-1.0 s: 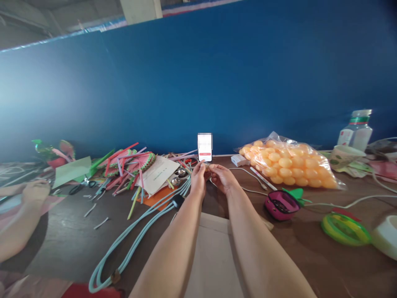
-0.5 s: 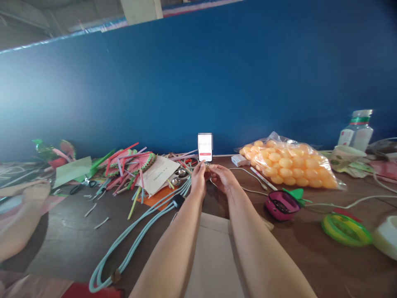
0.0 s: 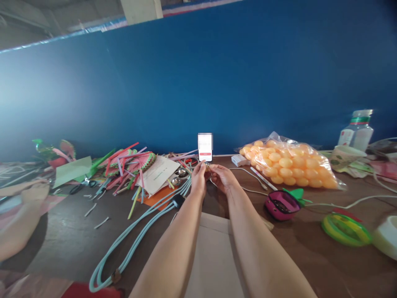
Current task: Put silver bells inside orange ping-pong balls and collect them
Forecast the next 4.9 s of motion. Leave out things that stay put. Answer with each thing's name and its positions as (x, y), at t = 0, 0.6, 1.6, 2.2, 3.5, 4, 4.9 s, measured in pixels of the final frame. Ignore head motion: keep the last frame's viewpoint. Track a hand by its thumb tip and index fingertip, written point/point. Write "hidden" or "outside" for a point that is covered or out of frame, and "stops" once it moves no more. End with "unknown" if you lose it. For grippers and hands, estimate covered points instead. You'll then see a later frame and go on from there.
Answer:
wooden-handled hammer: (267, 223) (267, 223) (267, 223) (267, 223) (232, 184) (235, 182) (236, 182)
left hand: (205, 162)/(205, 160) (205, 162)/(205, 160) (206, 163)/(206, 162) (203, 162)/(205, 163) (197, 165)/(198, 165) stops

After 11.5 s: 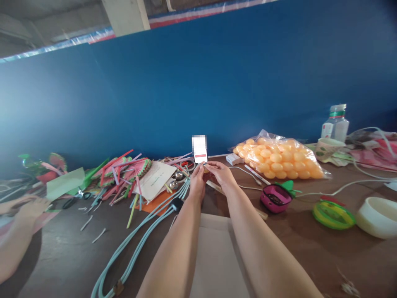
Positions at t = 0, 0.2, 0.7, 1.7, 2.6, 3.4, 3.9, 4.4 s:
left hand: (204, 164)/(206, 161) (204, 164)/(206, 162) (201, 164)/(201, 163) (201, 165)/(201, 164) (200, 164)/(203, 165) (196, 167)/(199, 167) stops
right hand: (204, 165)/(207, 164) (204, 165)/(206, 164) (202, 168)/(203, 164) (204, 166)/(204, 163) (206, 165)/(206, 163) (216, 159)/(215, 162) (281, 188)/(278, 190) unknown

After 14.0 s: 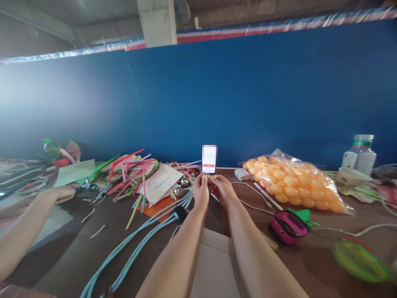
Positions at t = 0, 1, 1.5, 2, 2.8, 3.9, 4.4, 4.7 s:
wooden-handled hammer: (270, 241) (270, 241) (270, 241) (270, 241) (241, 216) (242, 206) (235, 195) (235, 194)
left hand: (206, 174)/(207, 174) (207, 175)/(208, 177) (207, 177)/(210, 181) (207, 178)/(211, 181) (196, 178)/(199, 179) (200, 177)/(202, 180) (201, 174)/(202, 178) (202, 174)/(202, 177)

